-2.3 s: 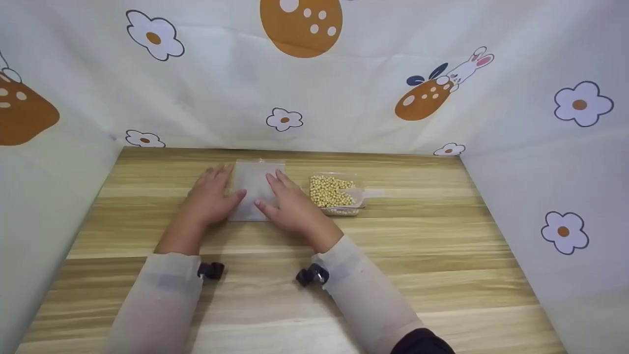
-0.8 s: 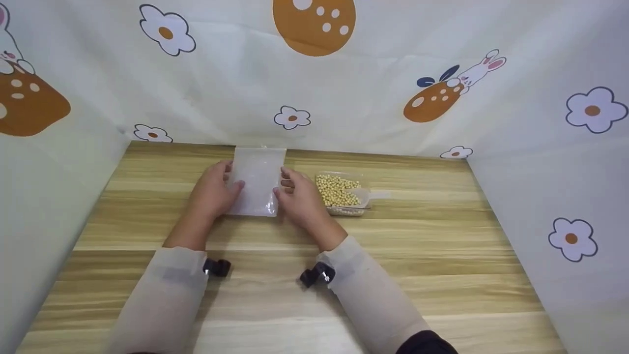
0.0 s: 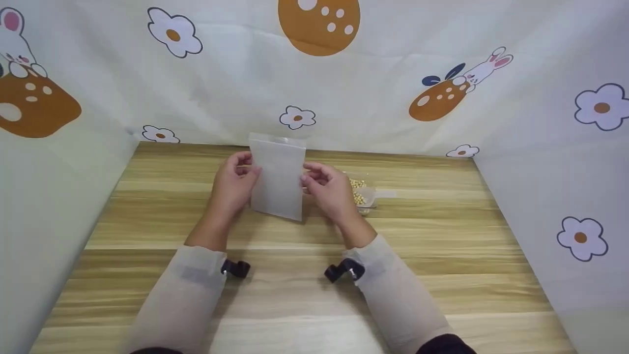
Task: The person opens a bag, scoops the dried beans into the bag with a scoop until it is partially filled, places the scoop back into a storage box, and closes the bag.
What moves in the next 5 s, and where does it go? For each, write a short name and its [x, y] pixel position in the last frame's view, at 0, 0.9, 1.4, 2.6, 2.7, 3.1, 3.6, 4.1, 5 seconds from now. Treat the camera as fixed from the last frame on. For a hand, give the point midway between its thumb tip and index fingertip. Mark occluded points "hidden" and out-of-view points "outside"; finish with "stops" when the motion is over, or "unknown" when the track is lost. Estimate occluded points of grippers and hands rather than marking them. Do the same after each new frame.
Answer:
translucent zip bag: [277, 178] [303, 187] [307, 193] [310, 195] [310, 195] [311, 195] [312, 194] [311, 194] [313, 178]
left hand: [252, 164] [284, 160] [306, 165] [319, 163] [319, 164] [318, 168] [319, 168] [315, 170] [303, 167]
right hand: [298, 175] [318, 185] [322, 169] [318, 162] [318, 163] [316, 165] [315, 168] [317, 170] [333, 169]

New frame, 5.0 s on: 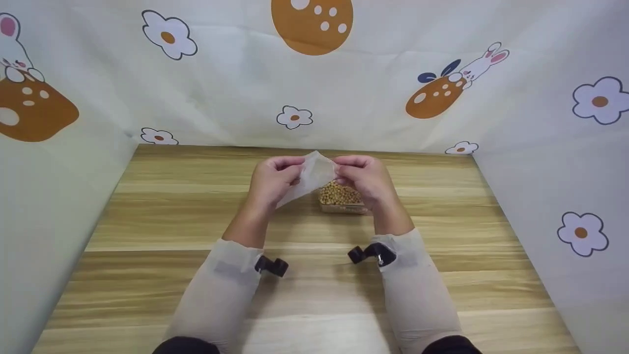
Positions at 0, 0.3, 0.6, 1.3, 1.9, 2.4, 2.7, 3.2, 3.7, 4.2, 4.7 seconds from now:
translucent zip bag: [311, 177] [307, 185] [310, 181] [320, 188] [320, 175] [312, 183] [311, 182] [310, 178] stops
left hand: [301, 167] [294, 169] [302, 170] [317, 176] [311, 167] [299, 162] stops
right hand: [331, 168] [339, 170] [337, 167] [334, 165] [330, 167] [330, 167] [331, 167] [336, 161] [361, 165] [384, 174] [379, 187]

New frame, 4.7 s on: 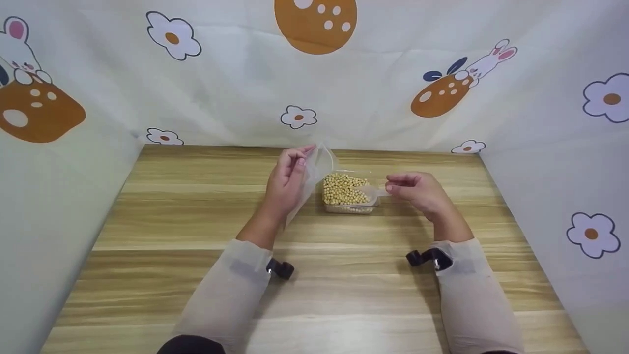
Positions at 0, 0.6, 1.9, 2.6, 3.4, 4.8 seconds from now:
translucent plastic scoop: [371, 193] [370, 192] [365, 191] [363, 185] [367, 174] [341, 156]
right hand: [383, 186] [381, 191] [384, 184] [387, 182] [392, 174] [372, 144]

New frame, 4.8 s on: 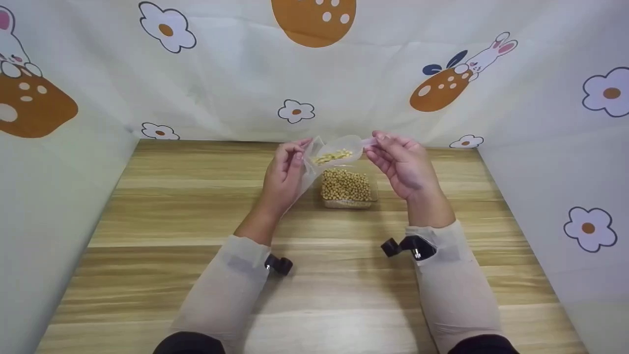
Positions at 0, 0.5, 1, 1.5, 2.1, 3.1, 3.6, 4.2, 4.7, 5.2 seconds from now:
translucent plastic scoop: [340, 151] [340, 149] [361, 150] [369, 164] [374, 165] [369, 168] [361, 173] [358, 177] stops
right hand: [371, 139] [371, 141] [393, 145] [395, 153] [397, 155] [388, 158] [378, 167] stops

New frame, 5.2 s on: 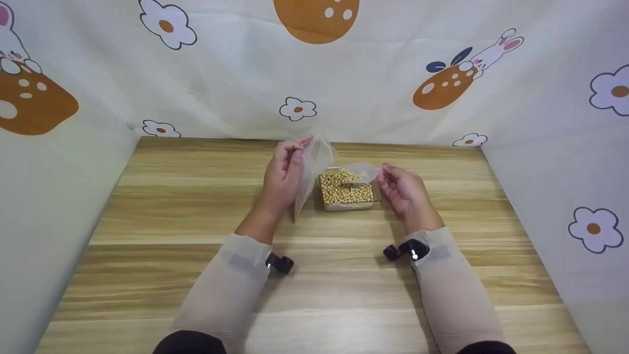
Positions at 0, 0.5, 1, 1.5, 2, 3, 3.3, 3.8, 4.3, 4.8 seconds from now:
translucent plastic scoop: [359, 174] [360, 171] [367, 156] [357, 140] [344, 141] [374, 145] [375, 161] [376, 174] [371, 180] [374, 179]
right hand: [378, 168] [383, 164] [393, 152] [388, 131] [377, 124] [405, 129] [402, 145] [394, 156] [386, 163] [388, 168]

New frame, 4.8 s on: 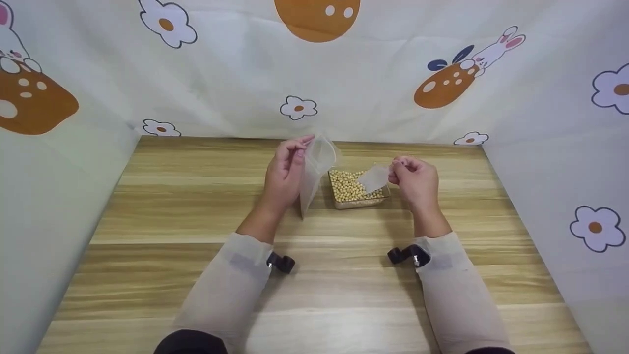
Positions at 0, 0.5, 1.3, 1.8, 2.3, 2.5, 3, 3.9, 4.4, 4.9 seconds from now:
translucent plastic scoop: [374, 178] [373, 181] [369, 179] [369, 173] [370, 168] [371, 164] [375, 148] [350, 137] [363, 138] [376, 146]
right hand: [389, 167] [387, 173] [387, 173] [394, 167] [395, 162] [397, 158] [405, 140] [380, 119] [396, 122] [407, 132]

